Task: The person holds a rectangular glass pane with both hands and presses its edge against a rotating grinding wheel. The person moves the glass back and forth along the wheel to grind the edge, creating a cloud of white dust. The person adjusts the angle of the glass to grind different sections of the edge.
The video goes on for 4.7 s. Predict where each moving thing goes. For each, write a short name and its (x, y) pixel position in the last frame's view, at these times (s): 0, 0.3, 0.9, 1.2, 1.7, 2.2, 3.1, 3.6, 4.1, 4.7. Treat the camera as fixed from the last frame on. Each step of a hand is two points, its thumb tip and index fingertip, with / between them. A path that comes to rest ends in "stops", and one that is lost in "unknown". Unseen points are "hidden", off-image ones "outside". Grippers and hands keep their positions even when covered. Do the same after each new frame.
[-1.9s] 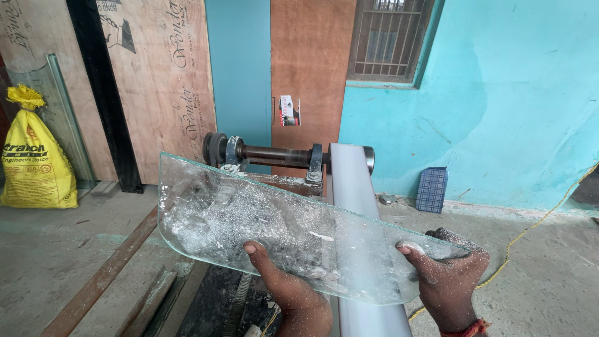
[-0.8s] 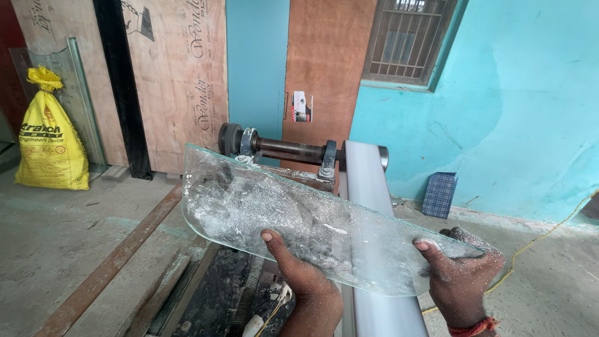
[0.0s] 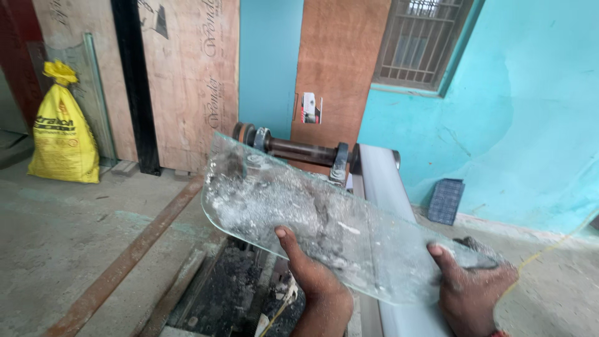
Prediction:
clear dusty glass pane with rounded corners: (337, 226) (349, 229) (350, 218) (348, 216) (338, 212) (338, 205) (334, 205) stops
left hand: (280, 228)/(299, 231) (281, 224)/(298, 229) (279, 224)/(308, 227) (276, 228)/(308, 228) (268, 231)/(298, 220) (271, 228)/(295, 222) (270, 228)/(291, 220) (273, 227)/(285, 232) (273, 229)/(294, 225) (272, 230)/(294, 222)
right hand: (432, 252)/(446, 250) (449, 256)/(479, 247) (444, 246)/(448, 240) (448, 251)/(448, 238) (437, 247)/(454, 232) (446, 230)/(492, 234) (444, 230)/(489, 232) (443, 230)/(488, 227) (446, 233)/(491, 230) (444, 233)/(489, 233)

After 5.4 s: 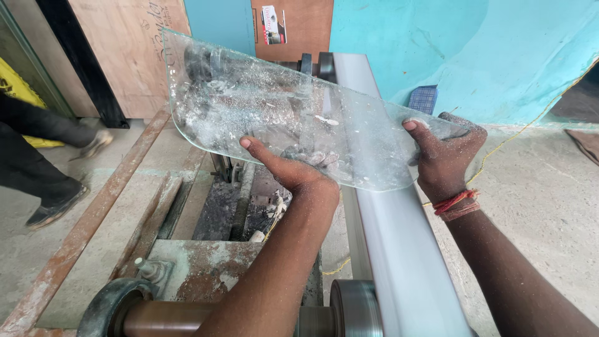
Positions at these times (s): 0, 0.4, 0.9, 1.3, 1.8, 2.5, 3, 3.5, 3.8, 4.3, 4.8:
clear dusty glass pane with rounded corners: (308, 114) (305, 114) (310, 114) (297, 121) (291, 121) (291, 121) (292, 119) (293, 113) (296, 111) stops
right hand: (407, 133)/(437, 118) (407, 127)/(447, 122) (415, 121)/(453, 121) (404, 124)/(445, 121) (400, 126)/(443, 121) (402, 124)/(446, 123) (403, 123)/(447, 120) (404, 123)/(447, 122) stops

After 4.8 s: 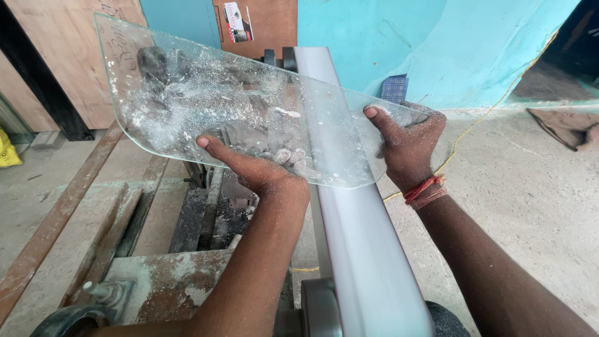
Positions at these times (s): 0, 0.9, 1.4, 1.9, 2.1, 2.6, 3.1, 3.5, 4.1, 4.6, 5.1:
clear dusty glass pane with rounded corners: (261, 108) (260, 101) (261, 99) (259, 95) (259, 97) (262, 91) (273, 85) (276, 76) (284, 61) (295, 50) (325, 47)
left hand: (206, 137)/(237, 157) (205, 133)/(236, 146) (206, 133)/(234, 144) (200, 128)/(224, 141) (203, 131)/(229, 139) (201, 123)/(223, 130) (211, 116)/(233, 127) (227, 100)/(244, 115) (256, 77)/(255, 92) (296, 80)/(281, 77) (346, 96)/(313, 85)
right hand: (371, 111)/(410, 112) (371, 107)/(412, 109) (372, 108)/(412, 111) (372, 107)/(411, 110) (369, 106)/(410, 109) (372, 106)/(411, 110) (387, 113)/(418, 114) (390, 116)/(421, 116) (392, 108)/(404, 85) (359, 131)/(391, 122) (367, 126)/(398, 144)

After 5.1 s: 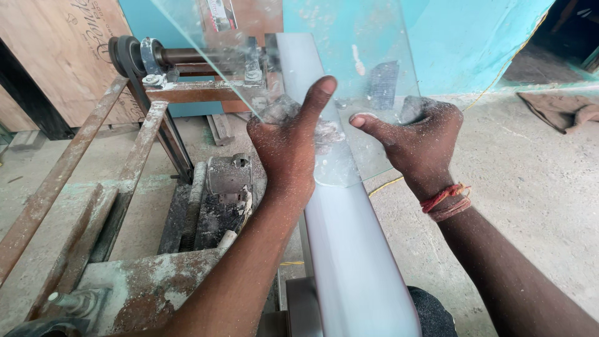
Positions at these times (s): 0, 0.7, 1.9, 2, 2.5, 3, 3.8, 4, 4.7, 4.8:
clear dusty glass pane with rounded corners: (304, 33) (327, 36) (400, 35) (406, 37) (413, 42) (381, 38) (282, 36) (256, 44) (264, 47) (263, 45)
left hand: (329, 87)/(294, 77) (346, 81)/(321, 76) (396, 82)/(341, 120) (397, 84)/(341, 119) (399, 90)/(338, 125) (374, 91)/(325, 128) (313, 84)/(273, 67) (286, 93)/(244, 82) (290, 89)/(250, 73) (289, 91)/(252, 74)
right hand: (355, 119)/(389, 136) (357, 123)/(379, 134) (383, 126)/(401, 130) (383, 128)/(393, 126) (383, 134)/(402, 137) (374, 131)/(410, 136) (342, 127)/(370, 128) (332, 133)/(370, 125) (333, 130)/(365, 117) (334, 129)/(367, 118)

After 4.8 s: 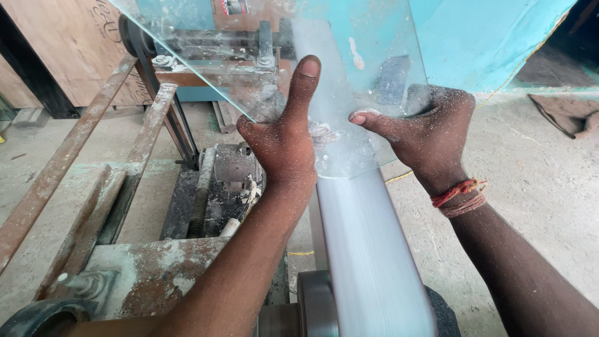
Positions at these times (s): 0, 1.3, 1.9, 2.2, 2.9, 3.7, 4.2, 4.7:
clear dusty glass pane with rounded corners: (288, 28) (408, 35) (415, 35) (413, 37) (399, 36) (374, 40) (350, 43) (328, 44)
left hand: (315, 75)/(274, 58) (393, 66)/(344, 108) (407, 65)/(349, 110) (401, 69)/(348, 113) (367, 75)/(380, 56) (365, 70)/(349, 66) (355, 76)/(318, 62) (342, 77)/(309, 64)
right hand: (353, 119)/(387, 109) (400, 120)/(437, 129) (401, 124)/(436, 132) (399, 123)/(435, 131) (394, 124)/(435, 130) (387, 116)/(416, 127) (375, 116)/(399, 133) (369, 119)/(398, 122)

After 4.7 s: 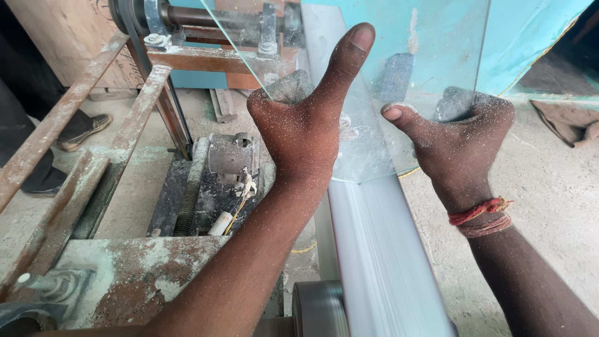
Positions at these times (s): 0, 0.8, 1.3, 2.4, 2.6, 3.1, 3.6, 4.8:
clear dusty glass pane with rounded corners: (346, 17) (313, 16) (313, 16) (354, 12) (374, 12) (396, 13) (394, 14) (391, 19)
left hand: (365, 56)/(322, 40) (337, 56)/(285, 45) (333, 58)/(282, 44) (366, 53)/(313, 28) (378, 52)/(332, 35) (393, 54)/(364, 53) (373, 64)/(367, 37) (381, 69)/(370, 47)
right hand: (387, 111)/(417, 117) (375, 115)/(413, 104) (377, 115)/(414, 107) (384, 109)/(413, 137) (390, 108)/(417, 135) (401, 111)/(421, 130) (400, 117)/(419, 131) (397, 120)/(419, 124)

